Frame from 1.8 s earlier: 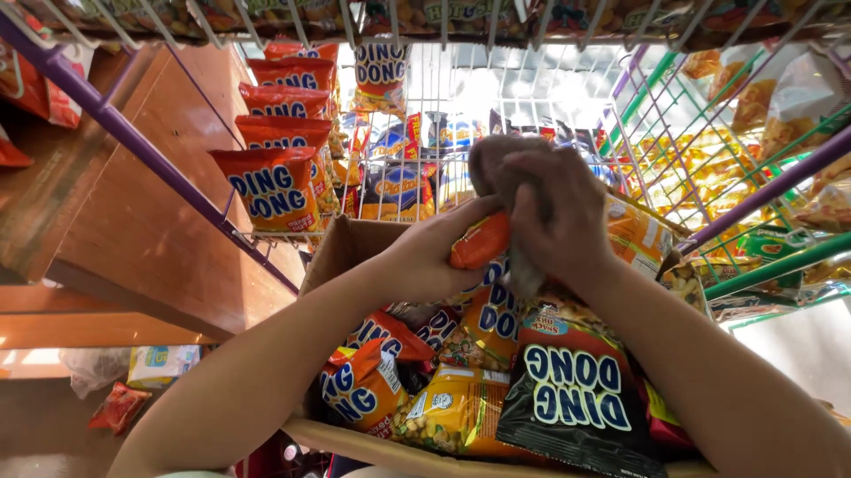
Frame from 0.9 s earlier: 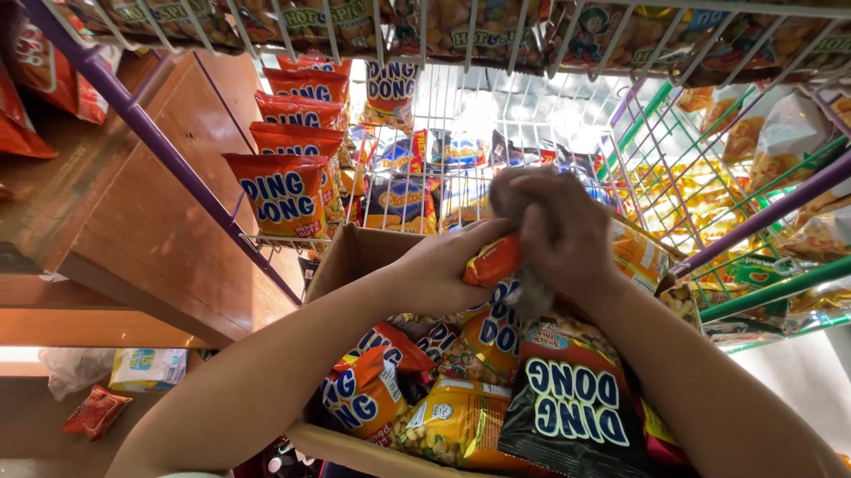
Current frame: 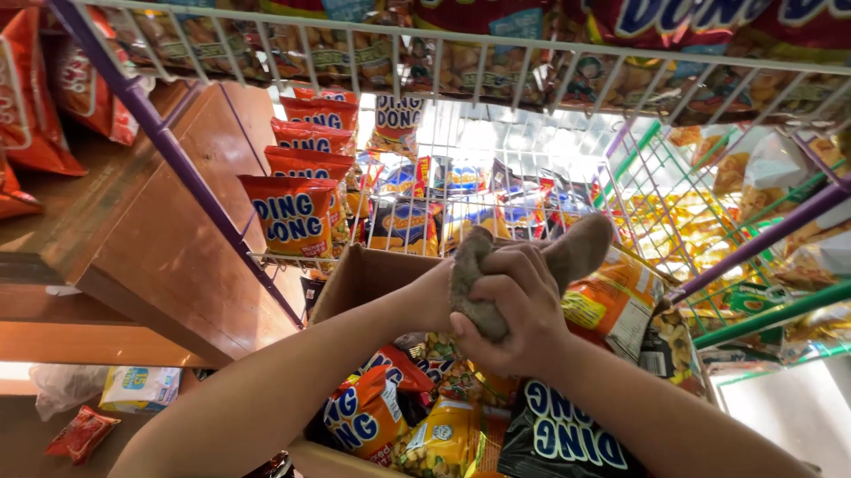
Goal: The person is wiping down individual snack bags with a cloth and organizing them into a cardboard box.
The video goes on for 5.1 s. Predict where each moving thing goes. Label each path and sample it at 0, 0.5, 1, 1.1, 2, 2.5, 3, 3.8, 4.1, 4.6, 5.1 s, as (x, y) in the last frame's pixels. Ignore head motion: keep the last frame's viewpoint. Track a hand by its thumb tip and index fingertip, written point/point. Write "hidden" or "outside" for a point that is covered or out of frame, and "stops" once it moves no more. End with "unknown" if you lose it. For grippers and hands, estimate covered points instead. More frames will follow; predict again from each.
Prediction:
orange Ding Dong snack bag: hidden hidden (469, 286) (483, 271) (468, 274) (480, 275) (484, 271) (470, 283) (457, 255) (465, 254) (480, 258)
gray-brown wiping cloth: (499, 272) (513, 256) (512, 257) (534, 239) (510, 241) (529, 222) (534, 216) (495, 244) (507, 212) (525, 207) (540, 203)
left hand: (497, 309)/(514, 266) (494, 305)/(510, 262) (493, 301)/(508, 252) (495, 293)/(509, 233) (493, 292)/(502, 243) (492, 290)/(499, 231) (491, 293)/(500, 229) (490, 288)/(502, 243) (466, 250)/(474, 229) (470, 256)/(472, 228) (486, 260)/(484, 224)
right hand: (464, 303)/(484, 277) (478, 290)/(500, 264) (490, 269)/(512, 243) (518, 233)/(535, 214) (494, 264)/(514, 234) (507, 234)/(528, 208) (510, 228)/(536, 204) (493, 254)/(511, 231) (495, 247)/(515, 217) (512, 225)/(542, 185) (541, 211)/(563, 179)

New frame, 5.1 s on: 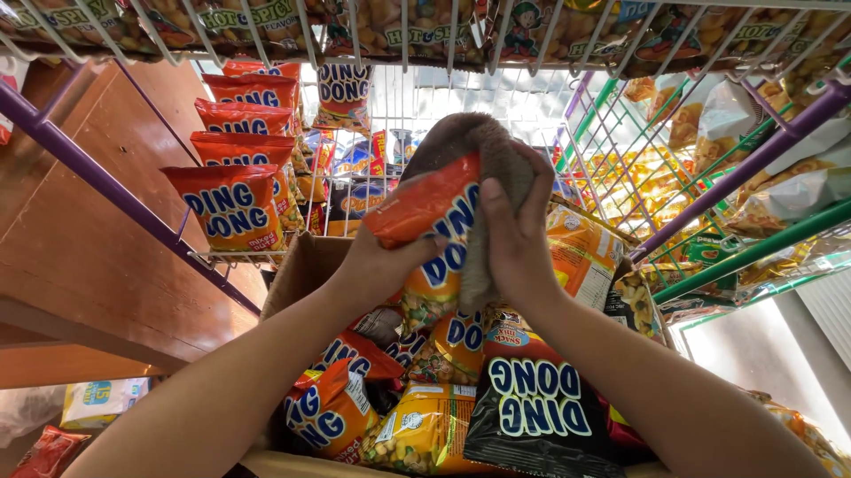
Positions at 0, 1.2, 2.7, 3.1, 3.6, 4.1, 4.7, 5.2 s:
orange Ding Dong snack bag: (433, 239) (438, 229) (432, 216) (432, 229) (436, 214) (464, 224) (468, 262) (451, 249)
gray-brown wiping cloth: (489, 175) (474, 196) (477, 181) (459, 174) (484, 159) (522, 193) (488, 200) (438, 187)
left hand: (439, 242)/(435, 202) (461, 266)/(441, 220) (450, 243)/(429, 213) (458, 256)/(435, 223) (454, 244)/(438, 211) (437, 227)/(417, 173) (476, 306)/(446, 227) (468, 278)/(447, 228)
right hand: (491, 185)/(512, 148) (451, 224)/(480, 168) (484, 194)/(498, 149) (465, 230)/(478, 187) (494, 207)/(514, 165) (551, 146)/(551, 133) (494, 173)/(507, 145) (464, 199)/(466, 159)

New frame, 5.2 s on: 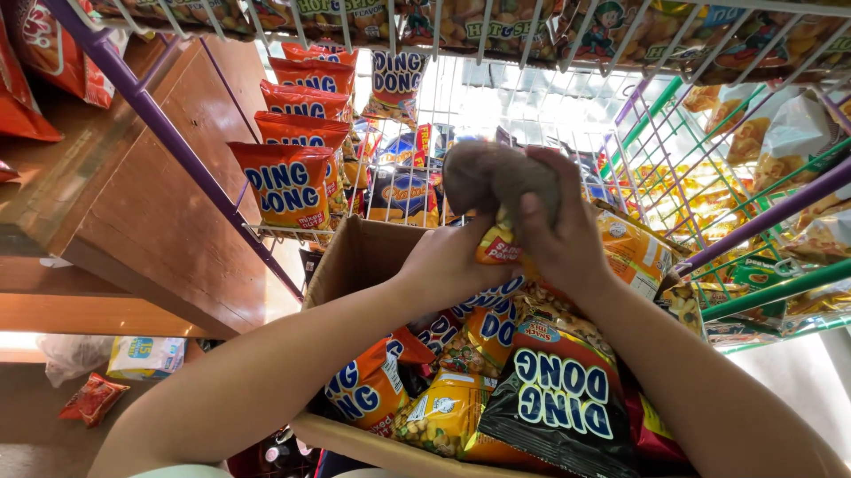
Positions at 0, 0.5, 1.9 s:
orange Ding Dong snack bag: (503, 244) (484, 200) (512, 227)
gray-brown wiping cloth: (503, 181) (527, 149) (536, 172)
left hand: (517, 275)/(500, 224) (510, 239)/(493, 179) (513, 268)/(499, 203)
right hand: (528, 194)/(533, 156) (529, 199)/(557, 156) (546, 179)/(557, 151)

